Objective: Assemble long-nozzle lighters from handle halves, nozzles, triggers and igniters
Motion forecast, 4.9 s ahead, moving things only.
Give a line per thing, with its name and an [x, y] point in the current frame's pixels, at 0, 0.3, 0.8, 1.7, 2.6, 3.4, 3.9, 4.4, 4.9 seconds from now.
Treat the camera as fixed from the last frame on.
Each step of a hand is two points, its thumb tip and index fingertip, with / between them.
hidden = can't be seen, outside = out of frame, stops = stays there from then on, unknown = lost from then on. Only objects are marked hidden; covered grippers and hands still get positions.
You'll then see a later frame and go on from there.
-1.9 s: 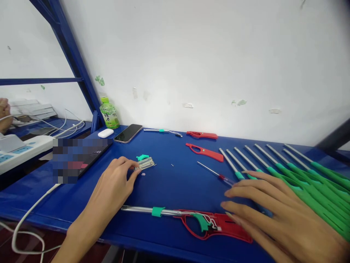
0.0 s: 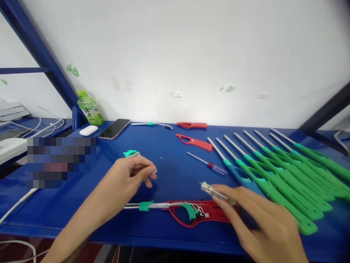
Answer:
red lighter body with nozzle and green trigger: [183, 211] [183, 211] [183, 211] [183, 211] [191, 211] [192, 212] [191, 213] [192, 212] [191, 216]
clear fuel tank: [218, 194] [202, 194] [198, 200] [197, 204] [224, 202] [217, 234] [217, 227] [219, 223] [223, 211]
small white valve clip: [155, 172] [176, 178] [183, 196] [185, 202] hidden [205, 241] [204, 232] [206, 226] [211, 209]
left hand: [156, 165]/[155, 175] [180, 175]/[178, 182] [187, 188]/[185, 187] [188, 191]/[170, 200] [184, 199]/[192, 199] [186, 200]/[190, 199] [187, 200]/[191, 201] [185, 198]/[191, 196] [188, 197]/[194, 198]
right hand: [222, 199]/[214, 190] [206, 200]/[198, 192] [207, 204]/[197, 195] [219, 205]/[198, 194] [212, 203]/[209, 202] [211, 205]/[209, 216] [212, 203]/[208, 216] [215, 199]/[218, 219] [206, 207]/[220, 212]

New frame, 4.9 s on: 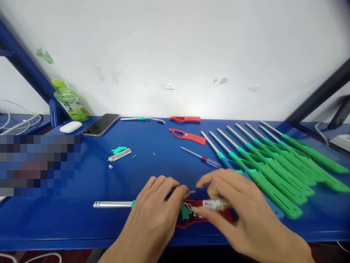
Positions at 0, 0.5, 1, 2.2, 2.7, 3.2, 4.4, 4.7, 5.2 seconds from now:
clear fuel tank: [218, 205] [209, 196] [206, 200] [205, 202] [203, 203] [204, 202] [204, 201] [204, 201] [210, 201]
small white valve clip: [206, 204] [200, 196] [197, 199] hidden hidden hidden hidden hidden hidden
left hand: [181, 193]/[188, 193] [182, 194]/[193, 190] [179, 197]/[195, 193] [183, 199]/[195, 200] [184, 202]/[195, 205] [186, 199]/[196, 204] [183, 201]/[193, 204] [184, 201]/[193, 204] [184, 197]/[193, 198]
right hand: [200, 202]/[214, 206] [215, 194]/[208, 200] [212, 196]/[207, 203] [209, 199]/[204, 202] [208, 202]/[203, 203] [208, 202]/[203, 198] [209, 200]/[202, 198] [208, 202]/[201, 197] [209, 205]/[203, 195]

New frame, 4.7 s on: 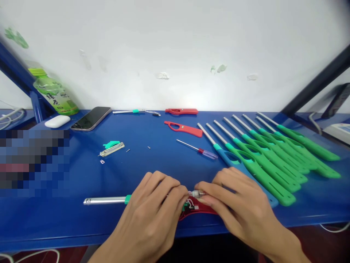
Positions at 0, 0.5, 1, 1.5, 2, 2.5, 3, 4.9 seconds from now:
red lighter body with nozzle and green trigger: [186, 207] [184, 206] [183, 204] [184, 204] [184, 206] [184, 206] [181, 201] [167, 202]
red handle cover half: [185, 129] [185, 129] [185, 129] [185, 129] [185, 129] [185, 129] [185, 129] [186, 149]
left hand: [179, 195]/[188, 197] [179, 190]/[188, 191] [170, 202]/[182, 192] [170, 209]/[181, 196] [161, 209]/[181, 196] [172, 224]/[180, 215] [174, 217]/[188, 206] [131, 189]/[136, 160]
right hand: [203, 194]/[196, 189] [204, 197]/[199, 188] [207, 194]/[201, 188] [206, 197]/[198, 191] [205, 201]/[196, 192] [207, 202]/[195, 194] [207, 202]/[195, 193] [196, 154]/[181, 145]

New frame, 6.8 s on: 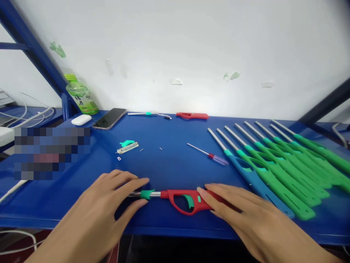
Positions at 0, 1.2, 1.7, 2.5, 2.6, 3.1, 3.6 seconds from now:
red lighter body with nozzle and green trigger: [182, 200] [185, 197] [191, 208] [188, 210] [186, 205] [183, 204] [255, 176]
red handle cover half: [199, 199] [204, 197] [210, 208] [208, 210] [205, 205] [199, 205] [271, 189]
left hand: [150, 194]/[152, 182] [146, 202]/[171, 184] [153, 211]/[177, 194] [145, 216]/[175, 197] [141, 208]/[172, 191] [155, 213]/[174, 199] [158, 194]/[171, 176]
right hand: [236, 210]/[199, 194] [222, 205]/[201, 189] [221, 218]/[208, 203] [219, 218]/[206, 200] [216, 215]/[205, 193] [224, 216]/[205, 197] [297, 222]/[288, 197]

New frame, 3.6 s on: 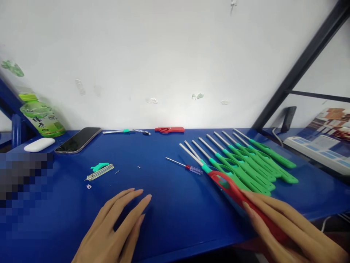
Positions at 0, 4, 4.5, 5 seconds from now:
red lighter body with nozzle and green trigger: [223, 183] [204, 176] stops
red handle cover half: [235, 192] [211, 184] stops
red handle base half: [170, 130] [169, 212] [166, 215] [167, 217]
metal nozzle with green collar and wires: [126, 131] hidden [108, 132] [137, 231]
right hand: [257, 218]/[246, 197] [182, 214]/[172, 213] [184, 220]/[168, 209] [187, 231]/[175, 200]

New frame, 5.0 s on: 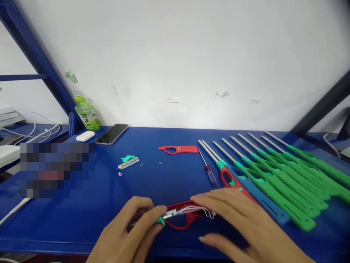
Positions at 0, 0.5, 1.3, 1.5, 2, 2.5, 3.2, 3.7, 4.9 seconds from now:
metal nozzle with green collar and wires: [161, 219] [152, 217] [143, 214] [143, 214] [143, 213] [146, 216] [144, 211] stops
green trigger: [128, 159] [128, 159] [128, 159] [128, 159] [128, 159] [128, 159] [130, 158] [127, 149] [178, 213]
left hand: [154, 223]/[166, 208] [147, 225]/[157, 208] [128, 225]/[158, 209] [127, 224]/[158, 208] [126, 225]/[157, 207] [133, 226]/[152, 207] [132, 156]/[131, 152] [132, 153]/[135, 145] [173, 217]/[172, 223]
right hand: [210, 231]/[198, 198] [201, 209]/[192, 204] [199, 215]/[185, 208] [198, 213]/[190, 206] [199, 211]/[192, 213] [201, 213]/[194, 214] [200, 211]/[195, 216] [199, 212]/[195, 216] [201, 211]/[196, 213]

